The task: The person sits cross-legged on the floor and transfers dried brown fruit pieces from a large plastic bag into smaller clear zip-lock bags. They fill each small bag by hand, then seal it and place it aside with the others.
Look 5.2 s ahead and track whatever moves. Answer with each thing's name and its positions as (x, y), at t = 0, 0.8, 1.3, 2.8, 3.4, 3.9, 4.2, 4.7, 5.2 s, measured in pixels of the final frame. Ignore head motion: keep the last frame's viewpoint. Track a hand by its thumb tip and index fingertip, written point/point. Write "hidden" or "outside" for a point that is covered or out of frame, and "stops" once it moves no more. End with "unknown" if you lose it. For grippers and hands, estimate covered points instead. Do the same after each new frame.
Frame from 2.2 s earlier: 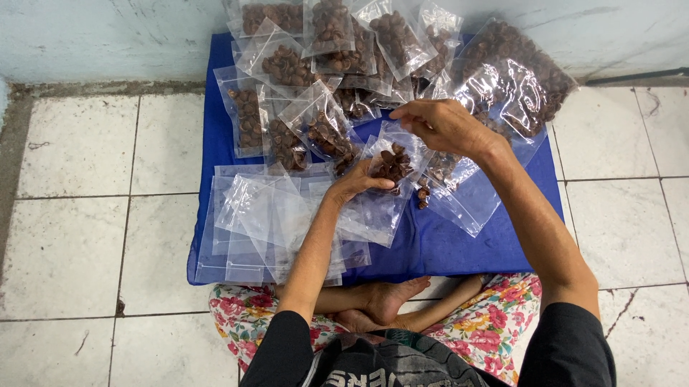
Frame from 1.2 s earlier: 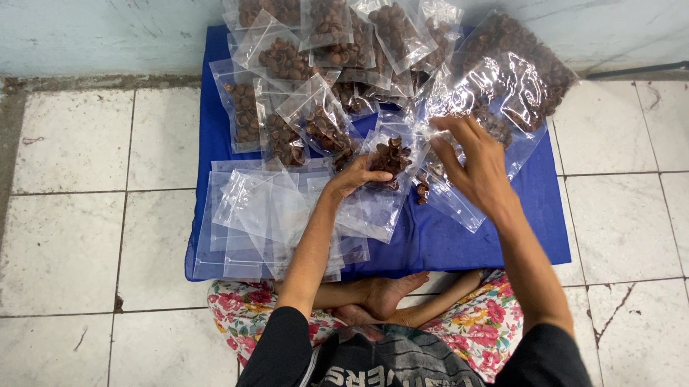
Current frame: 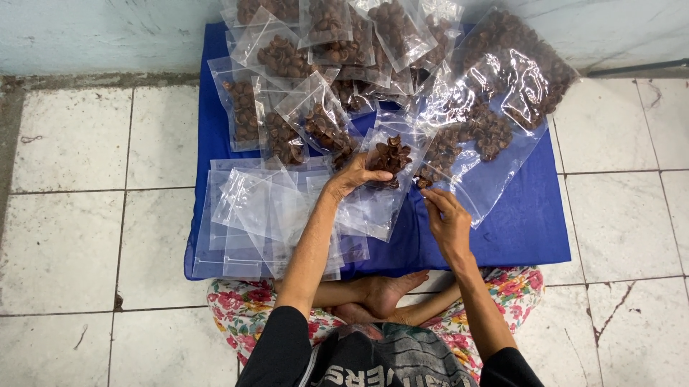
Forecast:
pinch of dried brown fruit: (423, 185) (417, 116) (420, 123) hidden hidden hidden hidden hidden hidden
right hand: (429, 197)/(423, 192) (421, 117)/(407, 109) (427, 124)/(405, 116) (433, 200)/(424, 182) (426, 179)/(428, 175) (418, 181)/(426, 172) (419, 176)/(424, 174) (426, 174)/(430, 177) (413, 200)/(417, 195)

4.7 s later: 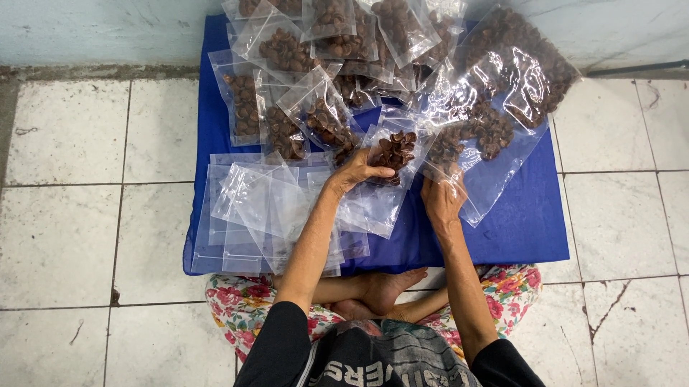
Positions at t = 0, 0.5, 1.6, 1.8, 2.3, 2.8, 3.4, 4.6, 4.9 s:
right hand: (428, 171)/(432, 173) (415, 196)/(419, 191) (398, 119)/(402, 117) (414, 94)/(410, 95) (417, 210)/(417, 180) (456, 128)/(483, 115) (421, 143)/(426, 132) (433, 187)/(429, 180) (431, 193)/(427, 187)

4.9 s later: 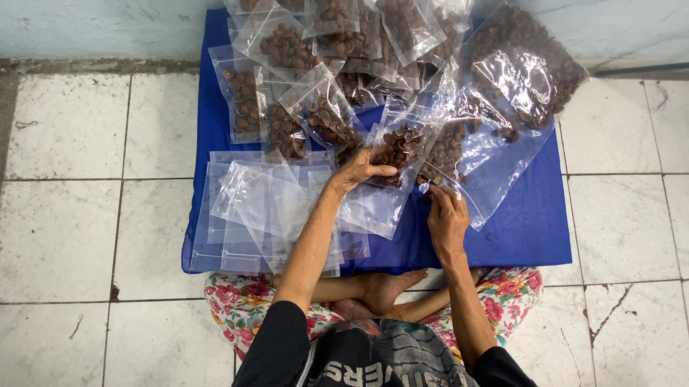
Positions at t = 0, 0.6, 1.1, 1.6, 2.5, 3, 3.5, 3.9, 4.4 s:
pinch of dried brown fruit: (428, 192) (448, 104) (431, 113) (426, 113) (438, 128) (444, 129) (441, 122) (441, 119) (434, 117)
right hand: (435, 193)/(430, 188) (456, 105)/(453, 99) (436, 108)/(431, 112) (434, 107)/(429, 111) (450, 126)/(434, 128) (458, 123)/(437, 125) (446, 123)/(429, 111) (447, 121)/(433, 102) (441, 118)/(422, 102)

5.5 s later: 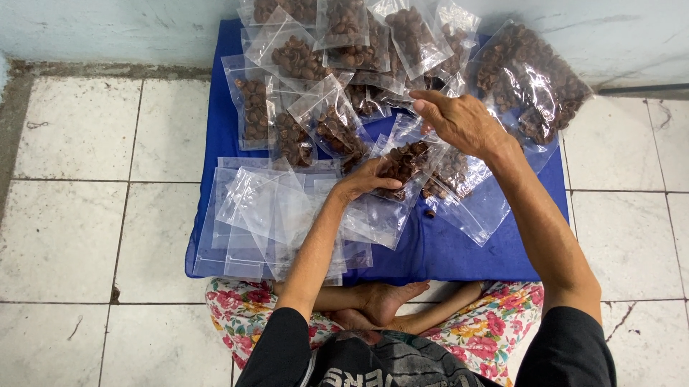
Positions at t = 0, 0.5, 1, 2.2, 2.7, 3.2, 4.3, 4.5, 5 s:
small clear zip-lock bag of dried fruit: (406, 161) (404, 164) (398, 165) (391, 152) (386, 159) (392, 169) (395, 177) stops
pinch of dried brown fruit: (426, 128) (408, 146) hidden hidden hidden hidden hidden hidden hidden
pinch of dried brown fruit: hidden hidden hidden hidden (422, 184) (440, 180) (416, 156) (409, 161) hidden
left hand: (403, 186)/(409, 163) (405, 188)/(410, 167) (399, 183)/(401, 167) (395, 167)/(392, 148) (392, 179)/(387, 158) (401, 182)/(399, 160) (423, 185)/(371, 158) (424, 184)/(372, 159) (430, 194)/(370, 149)
right hand: (414, 104)/(410, 99) (408, 127)/(401, 101) (424, 151)/(405, 117) (422, 189)/(422, 172) (421, 189)/(427, 176) (432, 189)/(440, 174) (417, 164)/(412, 148) (417, 170)/(410, 154) (422, 181)/(414, 144)

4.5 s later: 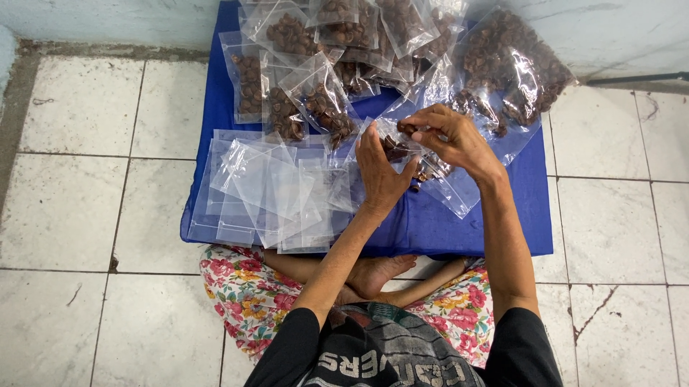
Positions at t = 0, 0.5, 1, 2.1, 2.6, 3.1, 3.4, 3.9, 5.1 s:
small clear zip-lock bag of dried fruit: (393, 149) (394, 146) (384, 156) (388, 153) (397, 142) (398, 143) (401, 145) (407, 156) (400, 171)
left hand: (421, 156)/(371, 128) (426, 164)/(368, 120) (402, 144)/(394, 136) (399, 133)/(397, 126) (397, 122)/(395, 118) (402, 123)/(400, 121) (405, 122)/(402, 124) (410, 142)/(411, 128) (406, 146)/(403, 143)
right hand: (413, 136)/(406, 122) (418, 149)/(411, 113) (400, 148)/(401, 139) (405, 135)/(405, 131) (426, 122)/(427, 118) (422, 125)/(423, 119) (424, 119)/(422, 120) (427, 134)/(427, 132) (411, 146)/(412, 142)

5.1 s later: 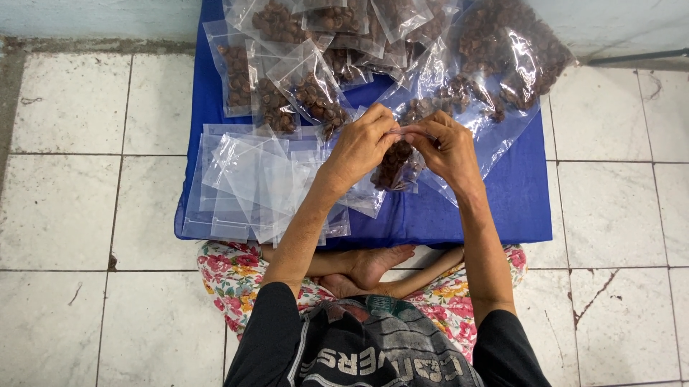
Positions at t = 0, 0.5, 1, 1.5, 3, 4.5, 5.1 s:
small clear zip-lock bag of dried fruit: (394, 161) (390, 161) (397, 155) (391, 158) (386, 152) (380, 157) (376, 155)
left hand: (399, 136)/(397, 133) (399, 132)/(389, 135) (394, 129)/(395, 128) (397, 133)/(390, 135) (392, 125)/(391, 125) (393, 134)/(391, 127) (385, 134)/(385, 128)

